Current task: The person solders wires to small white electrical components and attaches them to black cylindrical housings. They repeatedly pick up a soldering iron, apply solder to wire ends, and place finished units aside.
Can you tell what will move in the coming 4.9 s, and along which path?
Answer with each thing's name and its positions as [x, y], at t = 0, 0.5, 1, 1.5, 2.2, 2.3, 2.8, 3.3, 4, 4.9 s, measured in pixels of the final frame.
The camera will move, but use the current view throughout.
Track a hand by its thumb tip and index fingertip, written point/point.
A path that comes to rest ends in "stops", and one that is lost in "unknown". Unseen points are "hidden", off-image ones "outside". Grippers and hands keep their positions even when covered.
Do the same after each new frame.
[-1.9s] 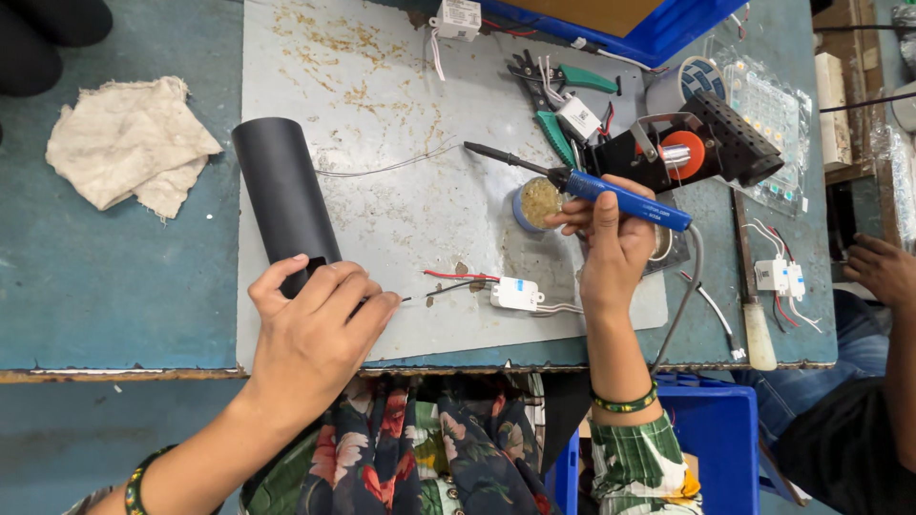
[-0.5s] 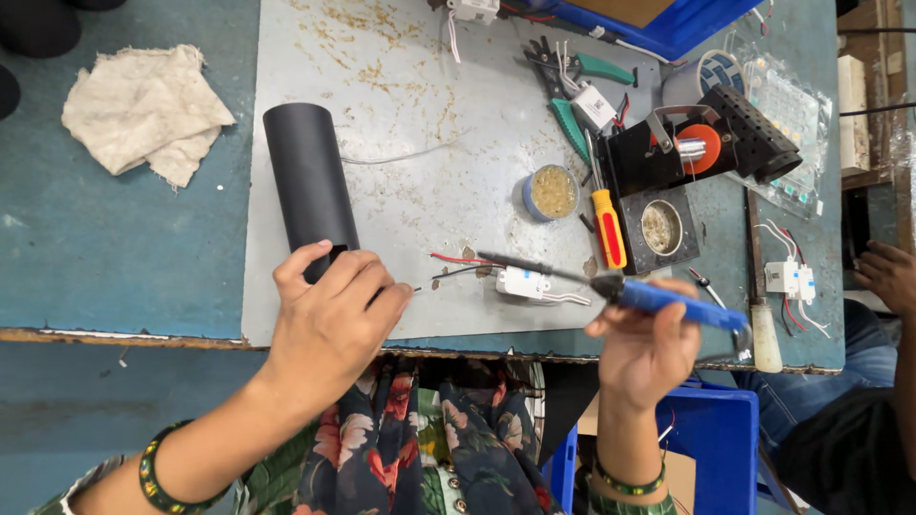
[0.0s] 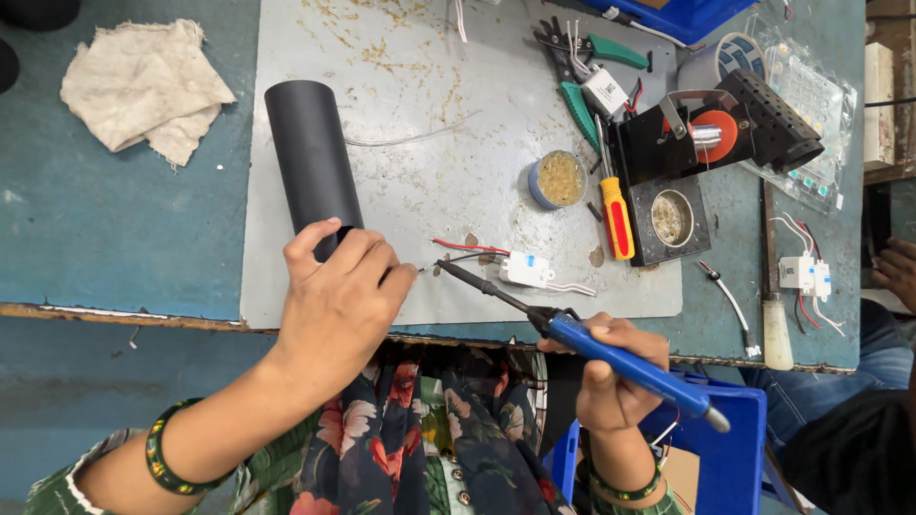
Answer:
blue soldering iron: [584, 340] [568, 344] [558, 343] [550, 345] [559, 347] [559, 347] [548, 347] [563, 344] [541, 350] [621, 316]
right hand: [596, 366]/[605, 329] [568, 368]/[586, 335] [558, 369]/[576, 336] [547, 369]/[569, 337] [557, 374]/[577, 339] [556, 373]/[575, 338] [543, 369]/[562, 338] [561, 372]/[579, 338] [536, 374]/[557, 342] [651, 347]/[658, 315]

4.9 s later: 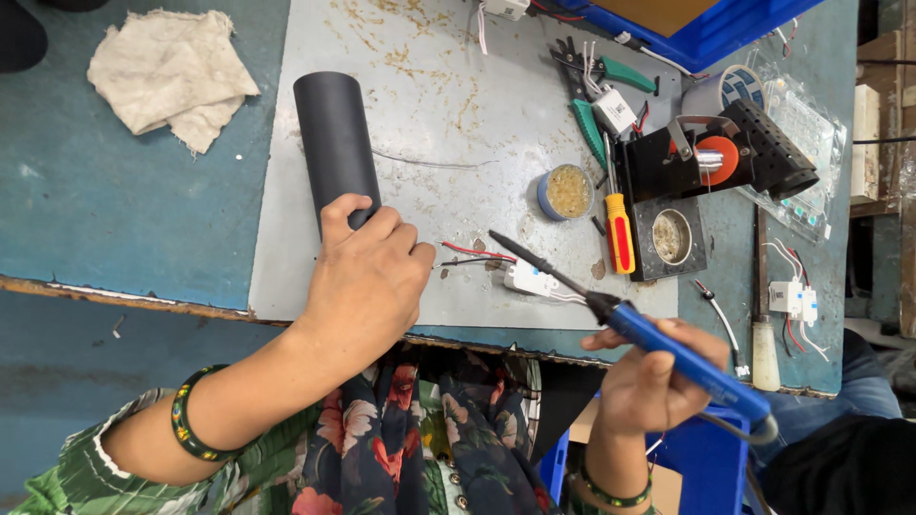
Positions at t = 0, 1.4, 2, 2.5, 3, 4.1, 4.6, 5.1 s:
blue soldering iron: [633, 325] [650, 267] [630, 229] [630, 233] [620, 232] [609, 256] [632, 243] [641, 266]
left hand: [403, 272]/[411, 270] [432, 263]/[425, 246] [439, 182]/[434, 156] [376, 249]/[371, 228] [346, 273]/[339, 256] [342, 278]/[339, 258] [348, 300]/[349, 290] [360, 303]/[369, 289]
right hand: [662, 356]/[668, 326] [689, 283]/[673, 264] [660, 243]/[645, 226] [669, 243]/[649, 227] [661, 243]/[637, 228] [636, 271]/[632, 251] [686, 263]/[657, 248] [692, 287]/[666, 269]

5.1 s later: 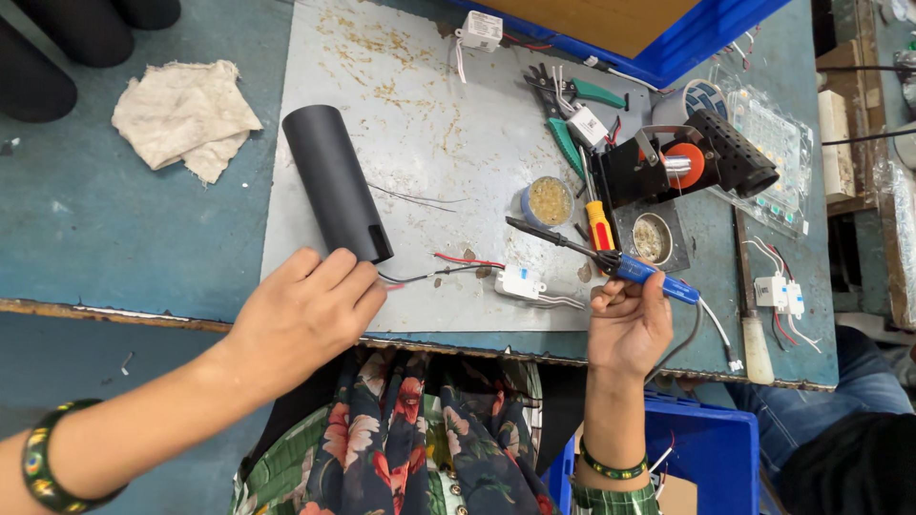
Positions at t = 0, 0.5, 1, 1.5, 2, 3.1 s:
blue soldering iron: [615, 263] [608, 270] [600, 279] [587, 287] [573, 291] [538, 316]
black cylindrical housing: [336, 186] [340, 185] [317, 173] [320, 165] stops
left hand: [354, 309]/[361, 295] [389, 290]/[403, 281] [403, 255]/[409, 258] [398, 252]/[403, 254] stops
right hand: [664, 279]/[639, 264] [654, 282]/[630, 268] [648, 289]/[627, 273] [630, 298]/[611, 281] [611, 306]/[605, 286] [541, 336]/[558, 309]

